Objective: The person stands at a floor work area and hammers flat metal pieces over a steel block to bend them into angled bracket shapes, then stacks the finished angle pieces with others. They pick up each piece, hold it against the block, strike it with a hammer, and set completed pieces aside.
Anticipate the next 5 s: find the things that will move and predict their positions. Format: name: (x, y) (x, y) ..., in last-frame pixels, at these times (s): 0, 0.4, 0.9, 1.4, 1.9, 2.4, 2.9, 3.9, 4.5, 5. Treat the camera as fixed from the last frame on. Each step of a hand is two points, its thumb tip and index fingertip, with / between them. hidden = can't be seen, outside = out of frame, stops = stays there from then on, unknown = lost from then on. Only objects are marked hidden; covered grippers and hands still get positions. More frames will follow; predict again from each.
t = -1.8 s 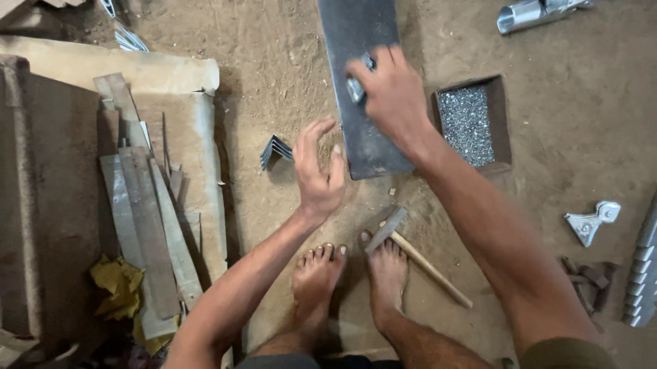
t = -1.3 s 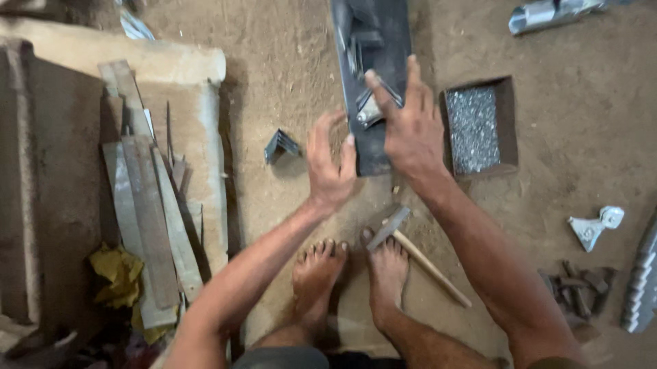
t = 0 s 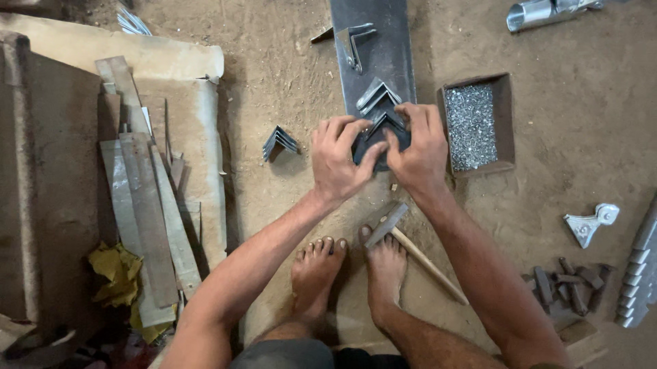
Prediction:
metal angle bracket: (382, 130) (382, 118) (383, 115) (383, 115) (383, 115) (383, 115) (383, 115) (386, 115) (375, 90) (380, 81)
metal angle bracket: (380, 100) (380, 100) (380, 100) (380, 100) (380, 100) (380, 100) (380, 100) (382, 107) (374, 81) (374, 72)
metal angle bracket: (353, 43) (353, 43) (353, 43) (369, 45) (372, 47) (369, 38) (371, 28) (374, 9) stops
metal angle bracket: (322, 36) (322, 36) (308, 26) (299, 3) (364, 15) (372, 26) stops
metal angle bracket: hidden hidden outside outside outside outside (377, 4) (376, 41) stops
left hand: (377, 144)/(365, 125) (374, 135)/(364, 120) (299, 31)/(295, 19) (300, 19)/(296, 9) (340, 33)/(333, 18) outside (362, 6)/outside (379, 126)/(363, 91) (354, 77)/(344, 42) (335, 72)/(329, 39)
right hand: (391, 131)/(401, 108) (390, 122)/(403, 88) (404, 78)/(404, 38) (386, 53)/(382, 39) (389, 72)/(405, 24) (385, 72)/(400, 17) (386, 70)/(403, 22) (396, 128)/(403, 96) (390, 88)/(378, 52) (394, 75)/(379, 37)

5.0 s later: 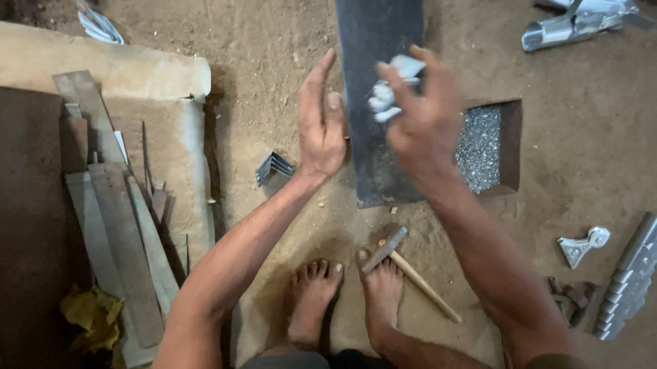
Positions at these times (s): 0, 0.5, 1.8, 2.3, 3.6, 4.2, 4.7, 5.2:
wooden-handled hammer: (410, 273) (410, 273) (410, 273) (407, 270) (467, 274) (424, 260) (417, 286) (417, 286)
metal angle bracket: (388, 113) (392, 116) (385, 170) (392, 183) (391, 187) (392, 187) (379, 189) (386, 173)
left hand: (337, 98)/(330, 56) (385, 133)/(348, 86) (380, 160)/(383, 148) (387, 176)/(392, 162) (381, 177)/(395, 165) (392, 175)/(398, 159) (371, 184)/(385, 176) (384, 162)/(386, 151)
right hand: (401, 102)/(390, 66) (448, 165)/(466, 142) (409, 207)/(411, 195) (407, 282)/(416, 268) (452, 285)/(464, 272) (425, 281)/(434, 283) (436, 269)/(436, 264) (398, 199)/(402, 189)

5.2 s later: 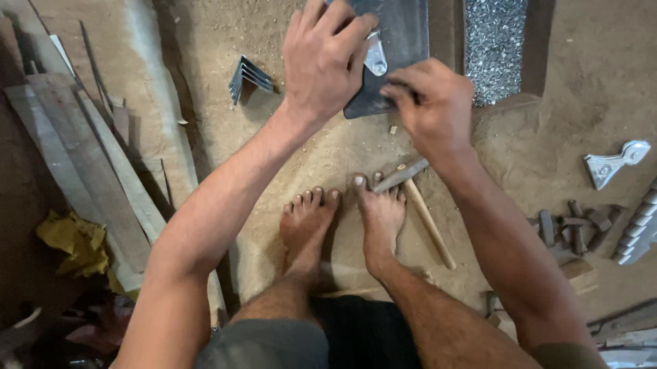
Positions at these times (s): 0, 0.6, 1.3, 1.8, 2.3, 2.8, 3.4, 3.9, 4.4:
wooden-handled hammer: (417, 202) (421, 196) (465, 144) (452, 144) (448, 139) (524, 178) (440, 197) (403, 205) (403, 205)
metal angle bracket: (374, 53) (387, 77) (386, 76) (385, 79) (385, 78) (383, 69) (289, 146) hidden hidden
left hand: (371, 40)/(372, 21) (374, 62)/(389, 42) (373, 63)/(388, 41) (372, 69)/(391, 45) (374, 70)/(390, 46) (375, 54)/(390, 33) (279, 147)/(288, 121) (291, 138)/(295, 105) unknown
right hand: (391, 93)/(395, 77) (428, 220)/(438, 205) (461, 183)/(470, 182) (452, 180)/(462, 183) (447, 182)/(461, 184) (446, 163)/(448, 167) (359, 175)/(343, 150) (399, 161)/(395, 148) (422, 175)/(423, 171)

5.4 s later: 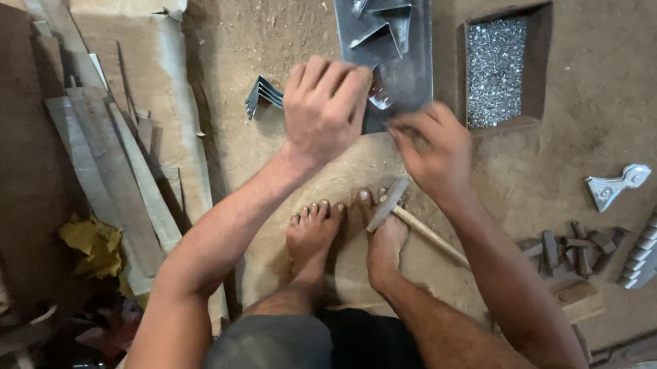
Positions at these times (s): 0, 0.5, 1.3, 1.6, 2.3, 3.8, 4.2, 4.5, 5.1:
wooden-handled hammer: (413, 222) (408, 219) (448, 170) (447, 161) (569, 253) (412, 210) (448, 196) (441, 146) (493, 205)
metal angle bracket: (376, 90) (381, 104) (383, 111) (385, 108) (385, 99) (389, 104) (389, 108) (388, 108) (387, 101)
left hand: (365, 82)/(364, 71) (373, 88)/(373, 74) (376, 100)/(391, 78) (376, 97)/(391, 76) (376, 85)/(390, 68) (384, 89)/(382, 77) (379, 95)/(391, 76) (380, 97)/(390, 76) (381, 84)/(389, 68)
right hand: (398, 138)/(402, 127) (413, 237)/(425, 225) (449, 208)/(463, 202) (449, 206)/(460, 204) (452, 209)/(463, 201) (417, 232)/(430, 217) (456, 244)/(468, 229) (452, 207)/(458, 208) (463, 234)/(479, 215)

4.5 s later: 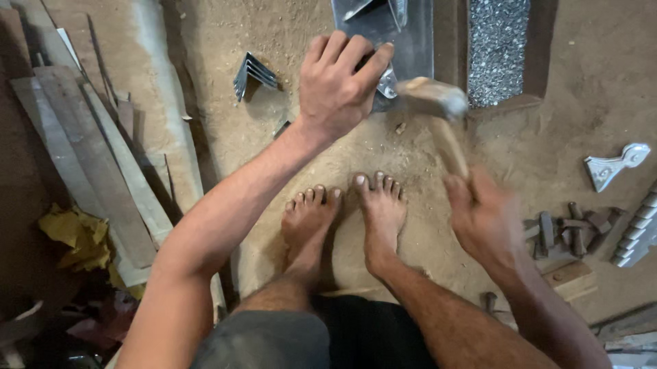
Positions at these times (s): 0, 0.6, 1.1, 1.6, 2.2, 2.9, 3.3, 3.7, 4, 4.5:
wooden-handled hammer: (441, 123) (497, 182) (423, 182) (420, 205) (420, 205) (453, 176) (436, 123) (450, 151) (558, 199) (415, 195)
metal angle bracket: (386, 82) (385, 75) (365, 94) (295, 128) hidden hidden hidden hidden hidden hidden
metal angle bracket: (362, 8) (362, 8) hidden hidden (365, 42) (374, 77) (374, 79) (373, 78) (374, 67) (379, 64)
left hand: (377, 70)/(388, 46) (378, 56)/(387, 38) (354, 84)/(369, 67) (290, 140)/(295, 106) (359, 38)/(349, 32) (363, 63)/(376, 42) (366, 68)/(384, 44) (364, 65)/(379, 41) (368, 51)/(380, 28) (365, 45)/(369, 22)
right hand: (452, 187)/(458, 188) (464, 213)/(480, 194) (433, 208)/(442, 214) (431, 183)/(430, 174) (412, 149)/(423, 136) (454, 216)/(464, 201) (439, 173)/(452, 165) (448, 188)/(464, 177) (443, 197)/(460, 181) (434, 200)/(435, 200)

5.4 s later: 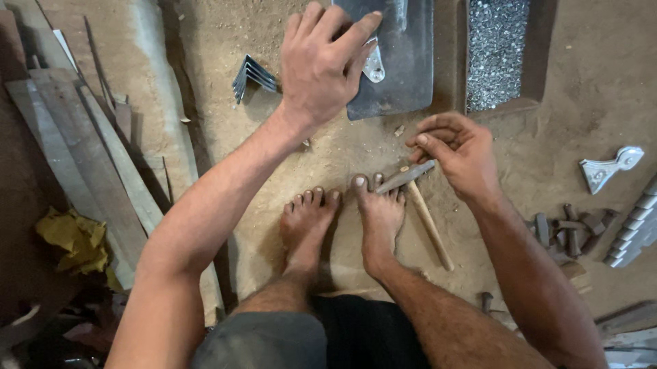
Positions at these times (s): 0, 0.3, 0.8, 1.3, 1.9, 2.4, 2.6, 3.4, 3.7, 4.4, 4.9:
wooden-handled hammer: (418, 201) (418, 201) (418, 201) (418, 201) (453, 182) (482, 159) (446, 114) (419, 185) (414, 204) stops
metal angle bracket: (373, 62) (372, 62) (372, 60) (378, 59) (387, 80) (388, 76) (388, 74) (363, 63) (302, 156) (301, 147) (301, 147)
metal angle bracket: hidden hidden hidden hidden hidden hidden hidden outside outside outside (380, 56)
left hand: (372, 48)/(375, 16) (372, 49)/(375, 19) (370, 46)/(372, 17) (373, 47)/(373, 19) (373, 62)/(396, 35) (377, 61)/(398, 34) (376, 61)/(397, 35) (352, 63)/(361, 44) (300, 159)/(308, 130) outside (382, 45)/(381, 25)
right hand: (424, 139)/(425, 131) (424, 137)/(424, 135) (416, 119)/(414, 111) (410, 127)/(422, 106) (453, 224)/(464, 206) (455, 179)/(465, 174) (452, 174)/(461, 174) (427, 212)/(437, 210) (448, 195)/(448, 189) (393, 99)/(396, 87) (414, 228)/(426, 213)

